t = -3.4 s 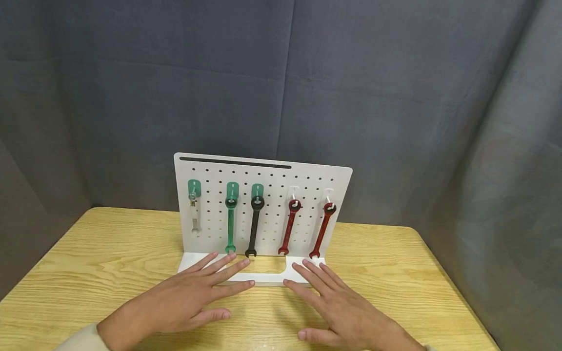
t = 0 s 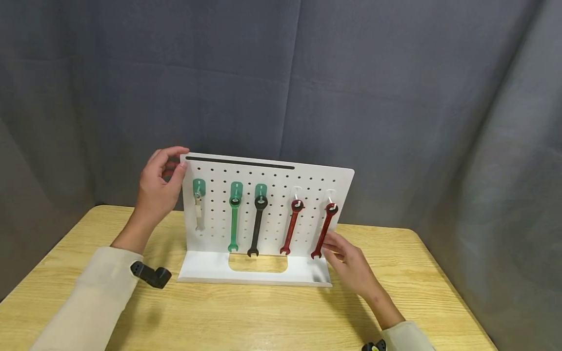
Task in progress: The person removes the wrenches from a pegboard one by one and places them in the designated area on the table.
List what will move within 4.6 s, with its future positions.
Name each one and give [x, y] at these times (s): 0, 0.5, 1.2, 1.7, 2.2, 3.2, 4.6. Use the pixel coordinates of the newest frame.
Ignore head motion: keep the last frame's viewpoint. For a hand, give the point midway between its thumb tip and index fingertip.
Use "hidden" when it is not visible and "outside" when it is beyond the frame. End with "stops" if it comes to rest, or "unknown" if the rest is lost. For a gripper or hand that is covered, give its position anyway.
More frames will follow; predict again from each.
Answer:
red combination wrench: [324, 231] [324, 234] [325, 242] [329, 241] [340, 239] [358, 267] [346, 286]
right hand: [321, 237] [318, 239] [320, 244] [324, 241] [332, 240] [349, 261] [340, 280]

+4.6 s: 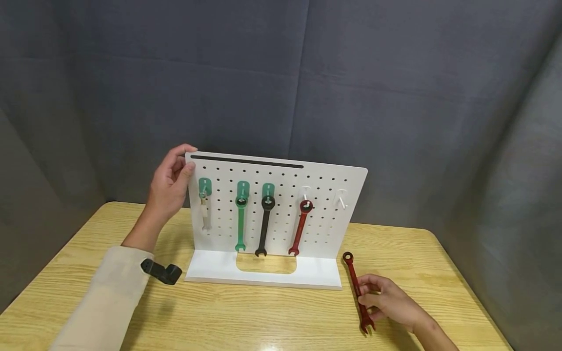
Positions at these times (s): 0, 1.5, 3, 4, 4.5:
red combination wrench: [357, 292] [349, 303] stops
right hand: [352, 284] [346, 279] [314, 243] [302, 232] [298, 234]

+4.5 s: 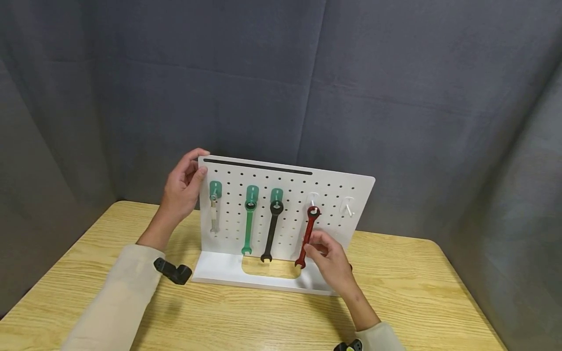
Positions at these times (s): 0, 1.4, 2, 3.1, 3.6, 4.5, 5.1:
red combination wrench: [306, 238] [312, 252] [313, 254] [316, 253] [318, 254] [328, 267] [338, 279]
right hand: [304, 239] [310, 242] [312, 244] [314, 241] [316, 243] [327, 255] [334, 265]

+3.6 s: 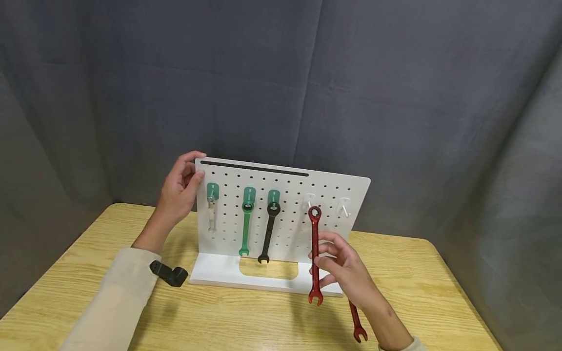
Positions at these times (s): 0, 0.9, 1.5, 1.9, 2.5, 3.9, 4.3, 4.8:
red combination wrench: [315, 254] [324, 266] [331, 277] [340, 288] [350, 298] [364, 303] stops
right hand: [313, 244] [323, 256] [331, 265] [338, 275] [348, 282] [360, 288] stops

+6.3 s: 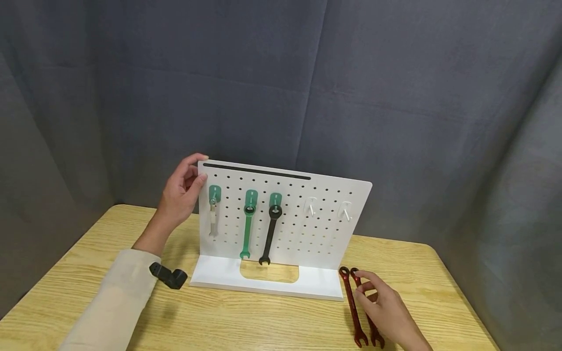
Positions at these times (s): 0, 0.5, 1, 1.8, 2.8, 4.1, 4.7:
black combination wrench: [270, 236] [270, 236] [270, 236] [270, 236] [268, 238] [266, 248] [270, 252]
right hand: [350, 276] [328, 267] [310, 260] [287, 246] [268, 246] [266, 254] [270, 255]

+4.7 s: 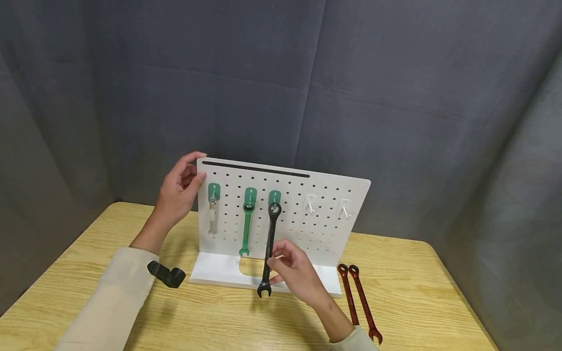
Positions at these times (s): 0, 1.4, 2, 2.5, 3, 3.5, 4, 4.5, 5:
black combination wrench: [270, 250] [268, 253] [268, 251] [268, 251] [271, 254] [278, 263] [295, 279] [320, 297] [339, 303]
right hand: [270, 252] [271, 253] [269, 252] [270, 251] [272, 254] [280, 264] [296, 278] [318, 292] [336, 295]

